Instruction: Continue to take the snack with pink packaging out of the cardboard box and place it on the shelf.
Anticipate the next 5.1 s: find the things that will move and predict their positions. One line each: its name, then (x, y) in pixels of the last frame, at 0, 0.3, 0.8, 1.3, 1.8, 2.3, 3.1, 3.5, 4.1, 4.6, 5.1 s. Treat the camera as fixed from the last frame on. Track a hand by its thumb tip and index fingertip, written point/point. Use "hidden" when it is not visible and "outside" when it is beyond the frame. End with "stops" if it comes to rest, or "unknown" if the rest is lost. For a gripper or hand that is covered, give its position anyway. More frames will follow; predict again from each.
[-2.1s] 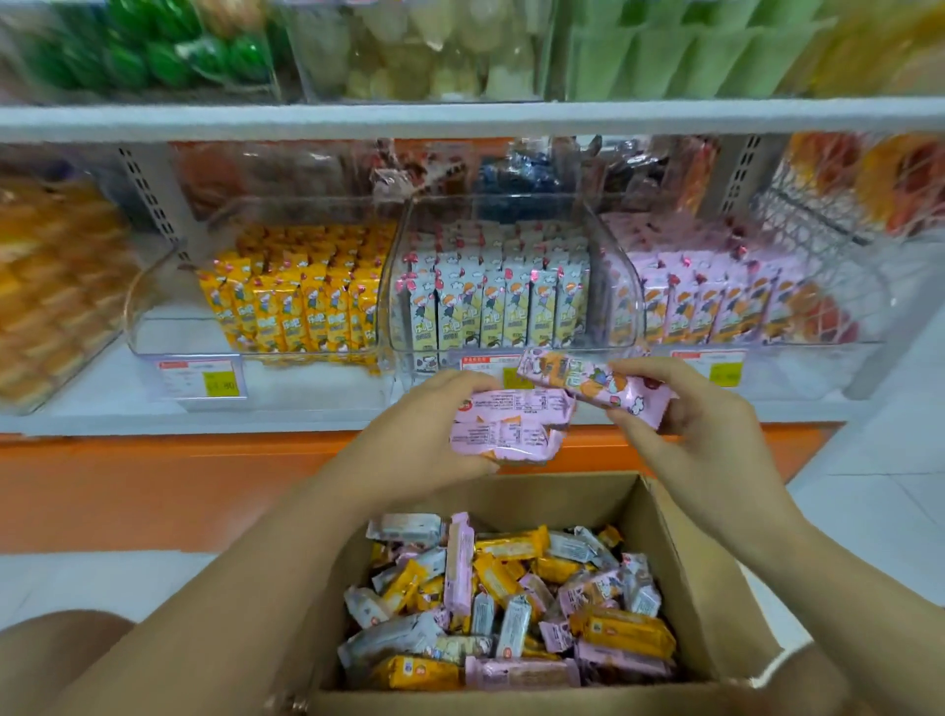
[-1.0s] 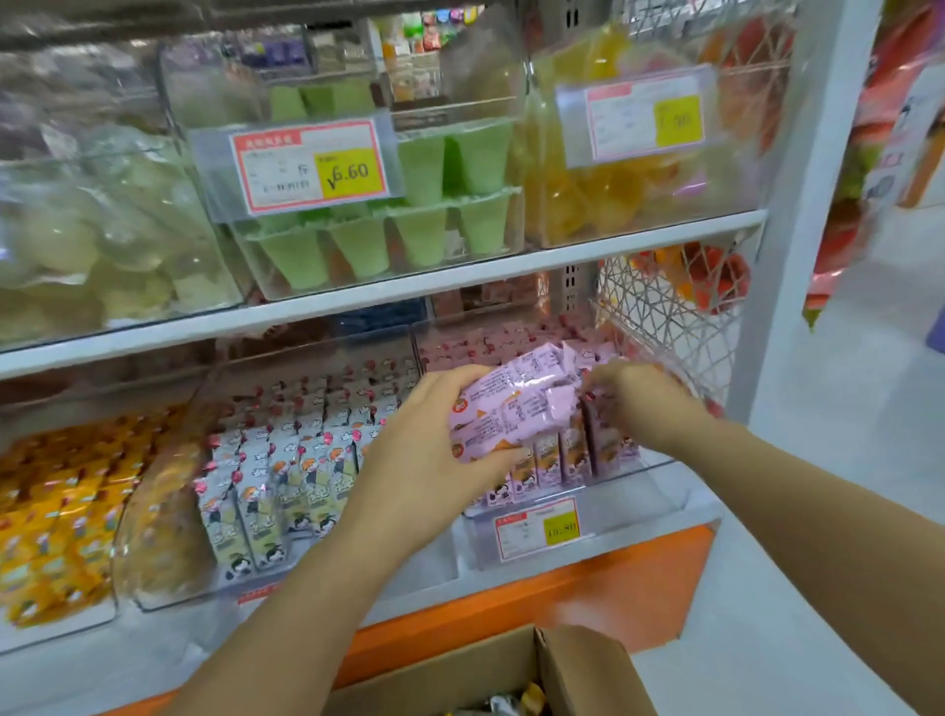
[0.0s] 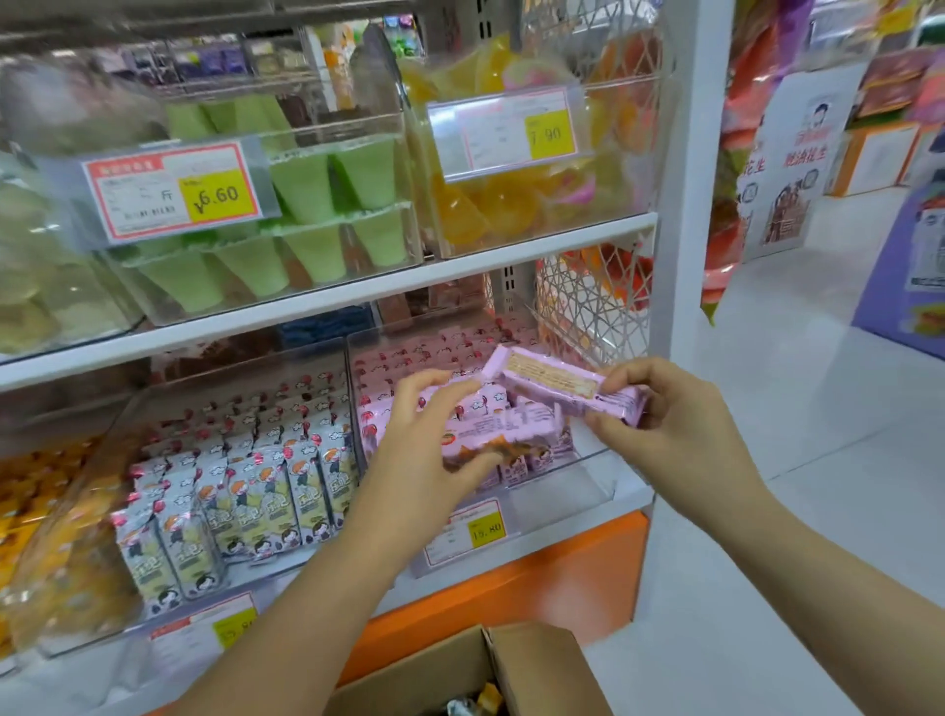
pink snack packet: (564, 384) (571, 374) (509, 424) (581, 380) (634, 377) (617, 382) (577, 379) (600, 380) (583, 382) (567, 423) (549, 414)
pink snack packet: (502, 431) (487, 415) (467, 436) (481, 403) (553, 398) (557, 426) (548, 423) stops
left hand: (506, 449)/(494, 376) (485, 413)/(477, 395) (478, 423)/(471, 406) (499, 403)/(489, 381) (560, 389)/(552, 336) (563, 404)/(549, 368) (587, 376)/(596, 348) (556, 398)/(545, 358) (550, 415)/(540, 370) (547, 414)/(530, 367) (505, 430)/(504, 413)
right hand: (586, 418)/(599, 400) (588, 410)/(605, 403) (532, 431)/(513, 408) (567, 410)/(593, 362) (610, 405)/(640, 366) (598, 410)/(621, 367) (570, 393)/(568, 336) (596, 384)/(595, 337) (582, 383)/(576, 339) (563, 382)/(552, 369) (527, 449)/(518, 426)

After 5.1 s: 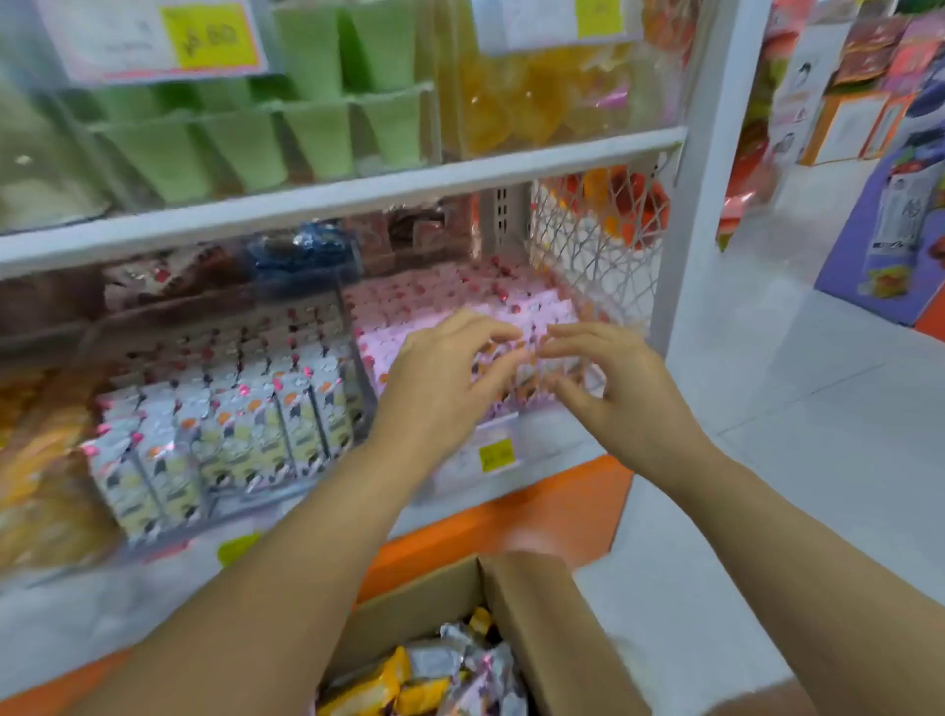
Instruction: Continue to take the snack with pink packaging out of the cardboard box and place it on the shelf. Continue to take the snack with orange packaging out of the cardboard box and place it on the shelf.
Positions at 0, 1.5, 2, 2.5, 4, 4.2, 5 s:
orange snack packet: hidden (360, 695) (194, 655) outside outside outside outside
orange snack packet: hidden outside outside outside (10, 530) outside outside
left hand: (526, 347)/(522, 333) outside outside outside outside outside outside
right hand: (544, 370)/(534, 347) (335, 700)/(311, 657) outside outside outside outside outside/(373, 646)

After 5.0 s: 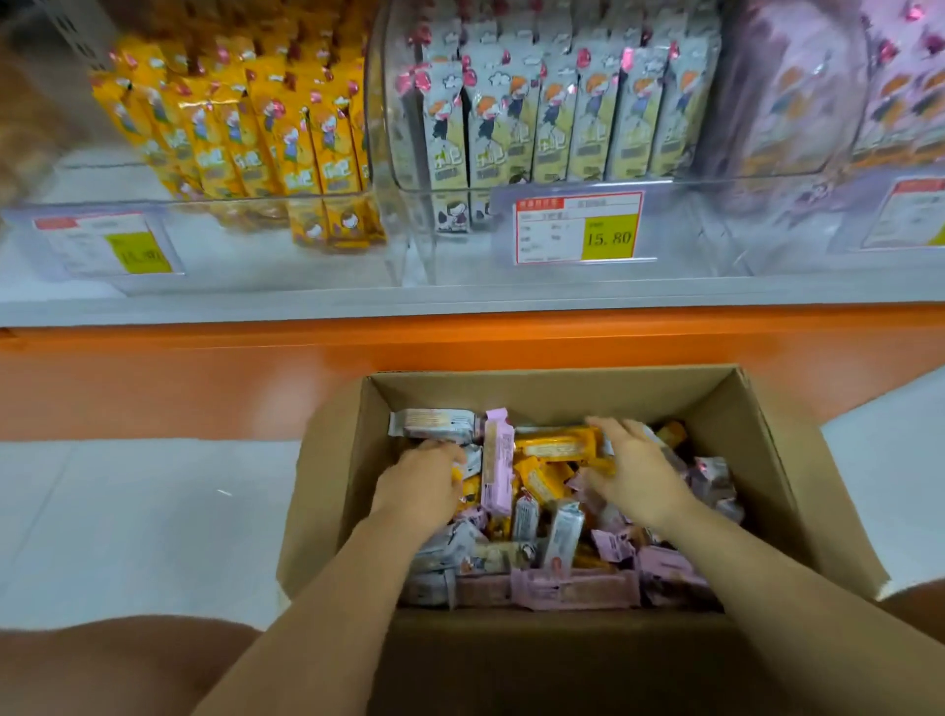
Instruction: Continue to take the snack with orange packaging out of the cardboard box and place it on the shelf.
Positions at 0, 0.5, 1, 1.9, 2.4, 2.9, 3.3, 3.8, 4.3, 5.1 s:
orange snack packet: (555, 444) (551, 450) (561, 455) (627, 333) (251, 157) (255, 146) (272, 168) (257, 161) stops
orange snack packet: (540, 481) (548, 484) (536, 484) (434, 329) (152, 102) (201, 136) (214, 165) stops
orange snack packet: hidden hidden hidden (554, 450) (554, 450) (554, 450) (554, 450) (554, 450) (559, 443) (552, 430)
orange snack packet: (434, 488) (434, 488) (434, 488) (434, 488) (434, 488) (434, 488) (434, 488) (434, 488) (444, 481) (451, 456)
left hand: (457, 468)/(465, 448) (549, 469)/(523, 472) (522, 474)/(528, 455) (440, 317)/(458, 214) (174, 47)/outside outside (27, 131)/(31, 73) (226, 274)/(255, 239) (443, 464)/(456, 439) (450, 445)/(465, 406)
right hand: (578, 468)/(585, 412) (564, 460)/(572, 436) (585, 479)/(562, 444) (640, 299)/(631, 182) (158, 85)/outside (172, 114)/(176, 36) (198, 128)/(186, 45) (358, 299)/(343, 279) (571, 453)/(567, 415) (571, 444)/(542, 419)

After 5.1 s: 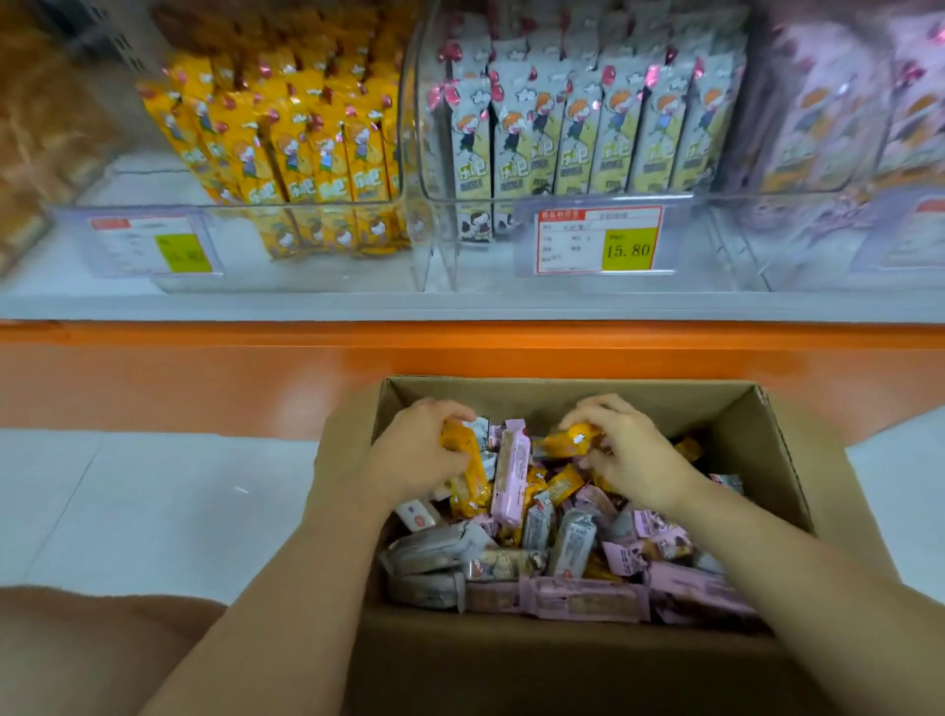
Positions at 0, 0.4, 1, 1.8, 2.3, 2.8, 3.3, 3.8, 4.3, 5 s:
orange snack packet: (565, 440) (566, 378) (509, 206) (74, 30) (230, 170) (253, 181) (232, 179) (223, 180) stops
orange snack packet: (465, 461) (463, 409) (287, 213) outside (189, 171) (218, 178) (199, 178) (198, 171) stops
orange snack packet: (563, 484) (563, 484) (563, 484) (563, 484) (563, 484) (563, 484) (563, 484) (563, 484) (563, 484) (580, 470)
left hand: (465, 450)/(480, 412) (431, 411)/(477, 352) (258, 192)/(252, 185) (49, 99)/outside (78, 167)/(39, 105) (77, 177)/(39, 113) (90, 176)/(37, 105) (327, 330)/(350, 307) (472, 467)/(485, 445) (502, 477)/(511, 447)
right hand: (584, 455)/(556, 428) (573, 403)/(578, 394) (507, 247)/(500, 195) outside (156, 138)/(194, 73) (193, 162)/(230, 118) (180, 165)/(178, 64) (354, 302)/(343, 287) (576, 461)/(569, 446) (584, 468)/(576, 442)

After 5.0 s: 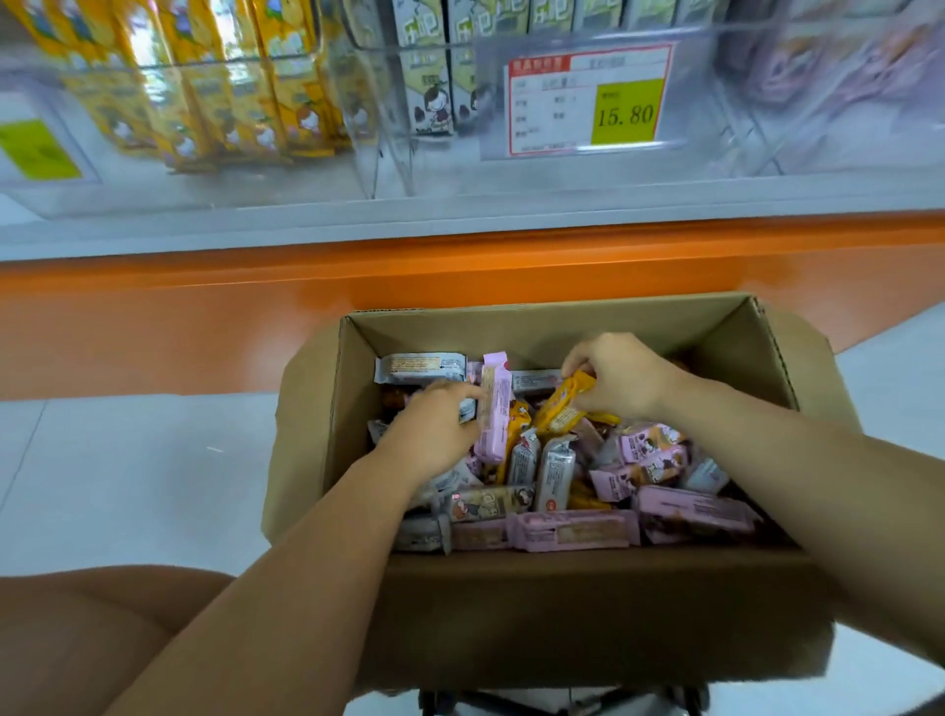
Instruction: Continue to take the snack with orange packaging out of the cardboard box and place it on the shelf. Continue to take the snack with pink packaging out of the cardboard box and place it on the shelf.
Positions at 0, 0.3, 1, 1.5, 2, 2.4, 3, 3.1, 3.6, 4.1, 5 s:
orange snack packet: (564, 402) (545, 367) outside outside outside outside outside outside hidden hidden hidden
pink snack packet: (493, 409) (493, 409) (493, 409) (493, 409) (493, 409) (493, 409) (493, 409) (493, 409) (512, 383) (535, 380) (768, 96)
pink snack packet: (647, 440) (647, 440) (647, 440) (647, 440) (647, 440) (647, 440) (647, 440) (647, 440) (626, 445) (645, 348) outside
left hand: (482, 415)/(490, 382) (514, 377)/(515, 321) outside outside outside outside (442, 374)/(460, 351) (462, 384)/(475, 360) (516, 389)/(507, 349) (535, 359)/(529, 309) outside
right hand: (569, 398)/(560, 373) (591, 365)/(554, 339) outside outside outside outside (580, 393)/(565, 371) (617, 411)/(604, 390) (645, 449)/(606, 427) (632, 341)/(630, 313) (890, 182)/outside

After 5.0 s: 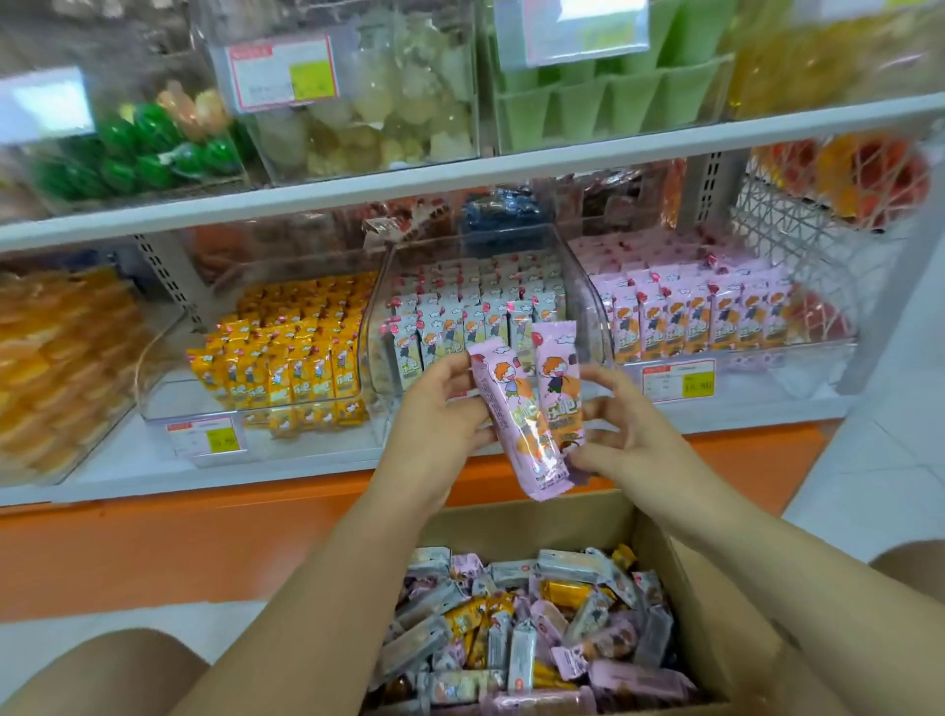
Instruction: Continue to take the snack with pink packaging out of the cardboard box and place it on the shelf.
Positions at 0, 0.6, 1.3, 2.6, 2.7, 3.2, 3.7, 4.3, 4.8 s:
pink snack packet: (518, 418) (707, 276) (612, 342) stops
pink snack packet: (558, 391) (757, 296) (643, 334) (637, 340) stops
pink snack packet: (596, 647) (596, 647) (596, 647) (596, 647) (596, 647) (590, 636) (565, 506) (590, 430) (654, 382)
pink snack packet: (641, 681) (641, 681) (641, 681) (641, 681) (641, 681) (616, 670) (604, 547) (617, 476) (652, 430)
left hand: (493, 390)/(502, 354) (667, 255)/(692, 244) (626, 314)/(632, 308) (501, 590)/(507, 580) (512, 597)/(523, 594) (584, 655)/(577, 627) (546, 541)/(554, 523) (559, 463)/(575, 440) (631, 413)/(634, 373)
right hand: (562, 448)/(557, 372) (687, 310)/(731, 331) (626, 329)/(638, 301) (600, 607)/(588, 591) (608, 642)/(599, 614) (615, 672)/(620, 660) (585, 544)/(577, 513) (637, 463)/(650, 406) (674, 412)/(685, 292)

